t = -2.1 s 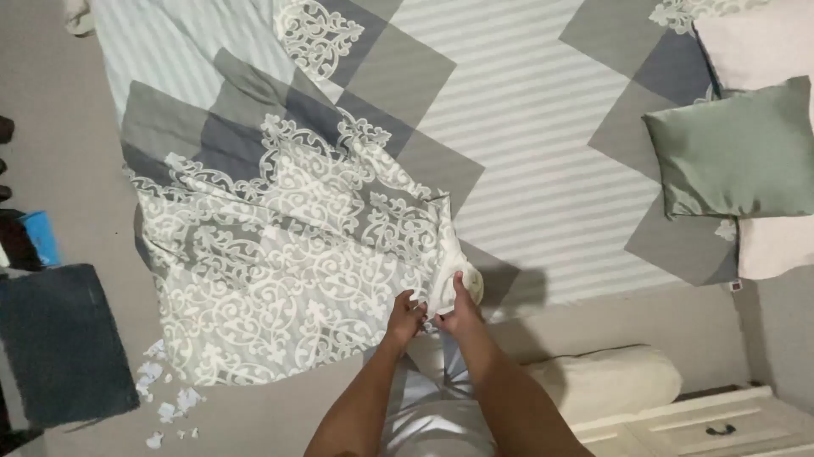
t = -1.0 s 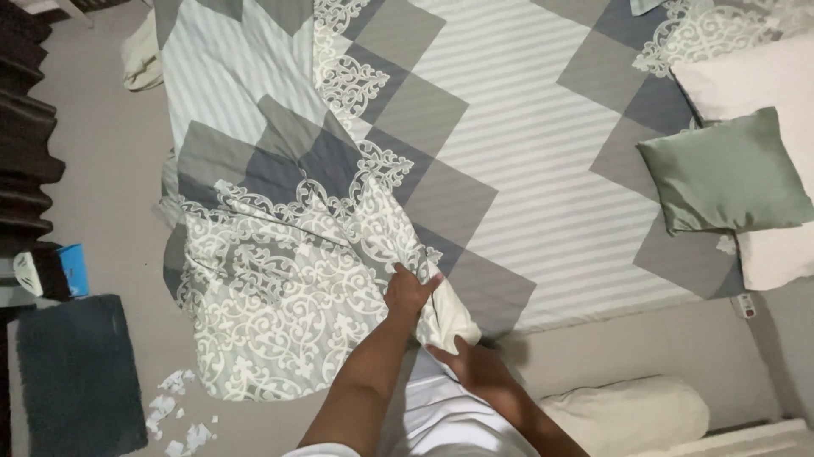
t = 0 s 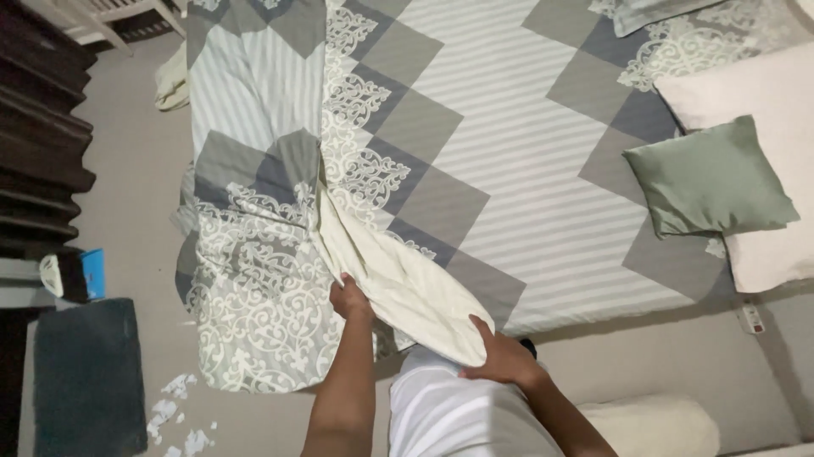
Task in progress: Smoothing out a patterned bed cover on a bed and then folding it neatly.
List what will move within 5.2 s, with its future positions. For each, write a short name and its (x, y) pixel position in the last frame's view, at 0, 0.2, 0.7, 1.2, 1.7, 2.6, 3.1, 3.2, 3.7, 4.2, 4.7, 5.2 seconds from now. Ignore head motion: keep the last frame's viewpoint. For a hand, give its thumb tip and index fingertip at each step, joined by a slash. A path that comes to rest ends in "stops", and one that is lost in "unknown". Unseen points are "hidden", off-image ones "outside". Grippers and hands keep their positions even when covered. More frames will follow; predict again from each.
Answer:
grey and white patterned bed cover: (267, 190) (286, 183) (384, 177) (409, 173) (362, 178) (405, 212) (493, 220) (491, 218) (438, 223) (435, 215) (427, 217) (445, 224)
left hand: (343, 276)/(346, 280) (371, 238)/(375, 235) (471, 183)/(471, 194) (554, 161)/(522, 156) (537, 292)/(528, 290) (435, 318)/(434, 317) (538, 307)/(534, 307) (544, 310)/(541, 311) (585, 337)/(587, 339) (589, 295)/(575, 297) (626, 318)/(617, 321) (607, 312)/(602, 314)
right hand: (460, 377)/(471, 315) (486, 357)/(492, 333) (579, 332)/(559, 333) (651, 297)/(648, 311) (599, 276)/(602, 281) (624, 255)/(601, 249) (690, 216)/(680, 208) (688, 218)/(681, 210) (669, 254)/(669, 243) (716, 268)/(712, 258) (677, 265)/(668, 261) (722, 274)/(715, 274)

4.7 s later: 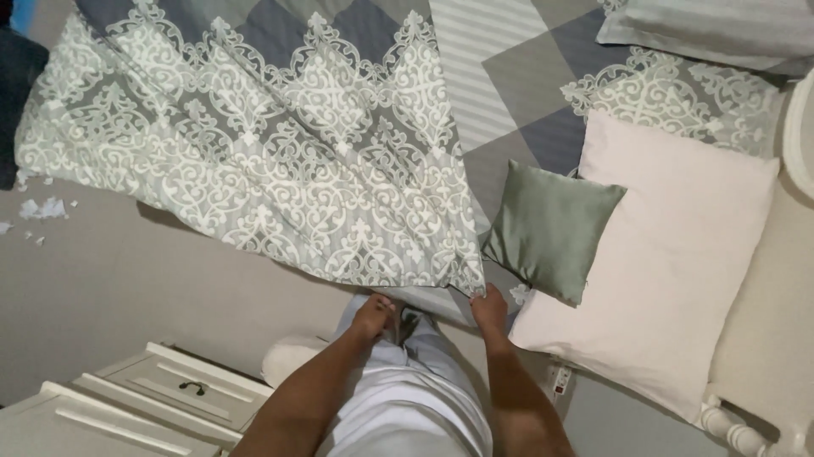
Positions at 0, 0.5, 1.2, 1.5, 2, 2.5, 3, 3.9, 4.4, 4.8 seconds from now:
grey and white patterned bed cover: (273, 114) (273, 127) (310, 91) (310, 91) (310, 91) (310, 91) (294, 136) (253, 139) (265, 111) (313, 110)
left hand: (393, 308)/(390, 307) (383, 295)/(383, 294) (267, 278)/(271, 279) (193, 287)/(208, 283) (98, 280)/(121, 275) (42, 206)/(69, 213) (109, 186)/(115, 194) (54, 207)/(64, 209) (63, 197)/(70, 198) (135, 200)/(151, 216)
right hand: (478, 294)/(479, 289) (495, 321)/(492, 318) (412, 307)/(410, 302) (316, 279)/(322, 273) (229, 251)/(241, 242) (186, 218)/(217, 213) (231, 237)/(239, 239) (277, 261)/(286, 271) (228, 309)/(234, 308) (386, 338)/(387, 339)

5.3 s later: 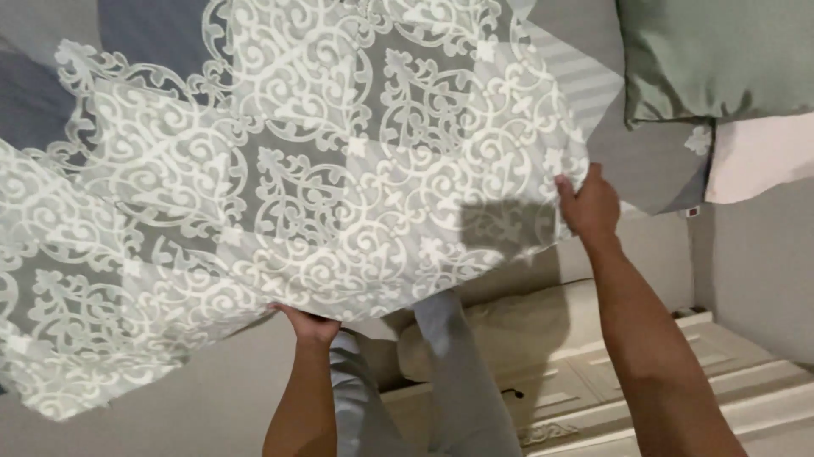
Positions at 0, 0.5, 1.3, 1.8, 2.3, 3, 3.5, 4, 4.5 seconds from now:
grey and white patterned bed cover: (280, 152) (290, 175) (270, 170) (280, 195) (289, 205) (473, 190) (437, 214) (273, 310) (201, 28)
left hand: (268, 298)/(313, 287) (348, 280)/(371, 282) (371, 286)/(367, 296) (366, 268)/(374, 264) (423, 280)/(425, 274) (574, 280)/(564, 276) (617, 365)/(605, 361) outside outside
right hand: (559, 176)/(583, 174) (675, 187)/(699, 188) (619, 173)/(645, 179) (544, 162)/(570, 140) (514, 159)/(534, 166) (669, 138)/(667, 145) (701, 187)/(700, 162) (661, 358)/(667, 321) outside

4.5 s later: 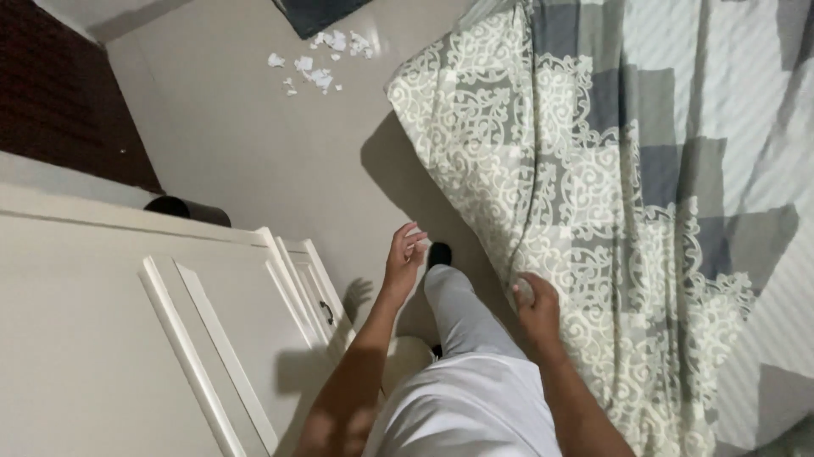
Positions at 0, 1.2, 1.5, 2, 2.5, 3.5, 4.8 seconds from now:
grey and white patterned bed cover: (610, 178) (610, 178) (610, 178) (610, 178) (610, 178) (610, 178) outside
left hand: (419, 239)/(413, 224) outside outside outside outside outside outside
right hand: (517, 283)/(521, 272) outside outside outside outside outside outside

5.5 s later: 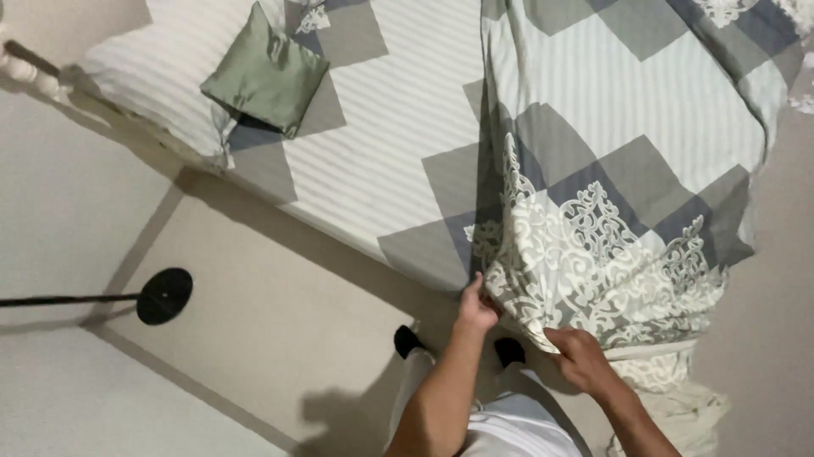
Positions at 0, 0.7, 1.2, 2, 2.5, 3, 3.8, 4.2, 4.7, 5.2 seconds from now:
grey and white patterned bed cover: (610, 165) (567, 103) (555, 85) (518, 87) (520, 94) (531, 101) (549, 98) (551, 100) (538, 75) (539, 98)
left hand: (481, 270)/(496, 273) (418, 100)/(420, 104) (402, 60)/(403, 64) (384, 28)/(391, 35) (380, 61)/(387, 66) (388, 60)/(394, 72) (407, 82)/(397, 86) (415, 85)/(416, 88) (402, 59)/(399, 58) (455, 37)/(452, 51)
right hand: (557, 362)/(560, 351) (449, 153)/(455, 157) (431, 112)/(438, 115) (406, 101)/(410, 101) (400, 130)/(402, 128) (410, 139)/(414, 139) (420, 152)/(419, 157) (414, 86)/(424, 91) (416, 43)/(435, 46) (417, 52)/(425, 50)

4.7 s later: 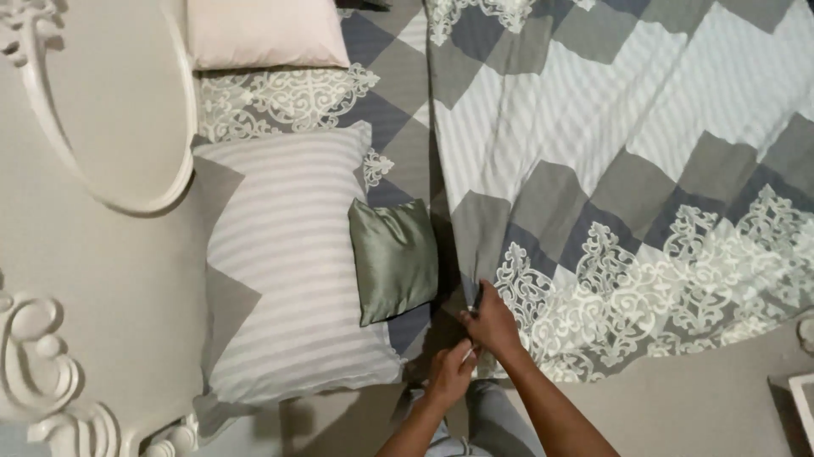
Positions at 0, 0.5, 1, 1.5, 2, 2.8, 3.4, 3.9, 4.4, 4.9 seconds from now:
grey and white patterned bed cover: (617, 165) (632, 185) (603, 183) (560, 205) (528, 195) (516, 221) (509, 223) (525, 227) (567, 233) (555, 197)
left hand: (472, 356)/(465, 360) (465, 229)/(457, 239) (414, 202)/(414, 213) (370, 196)/(366, 208) (405, 224)/(392, 211) (403, 319)/(388, 318) (411, 331)/(389, 311) (413, 364)/(399, 367) (427, 303)/(417, 292) (423, 167)/(403, 167)
right hand: (462, 313)/(483, 281) (478, 323)/(475, 302) (453, 324)/(440, 291) (395, 330)/(394, 286) (488, 363)/(499, 359) (547, 389)/(536, 389) (521, 392)/(522, 401) (458, 420)/(452, 415) (548, 366)/(554, 361) (434, 245)/(441, 231)

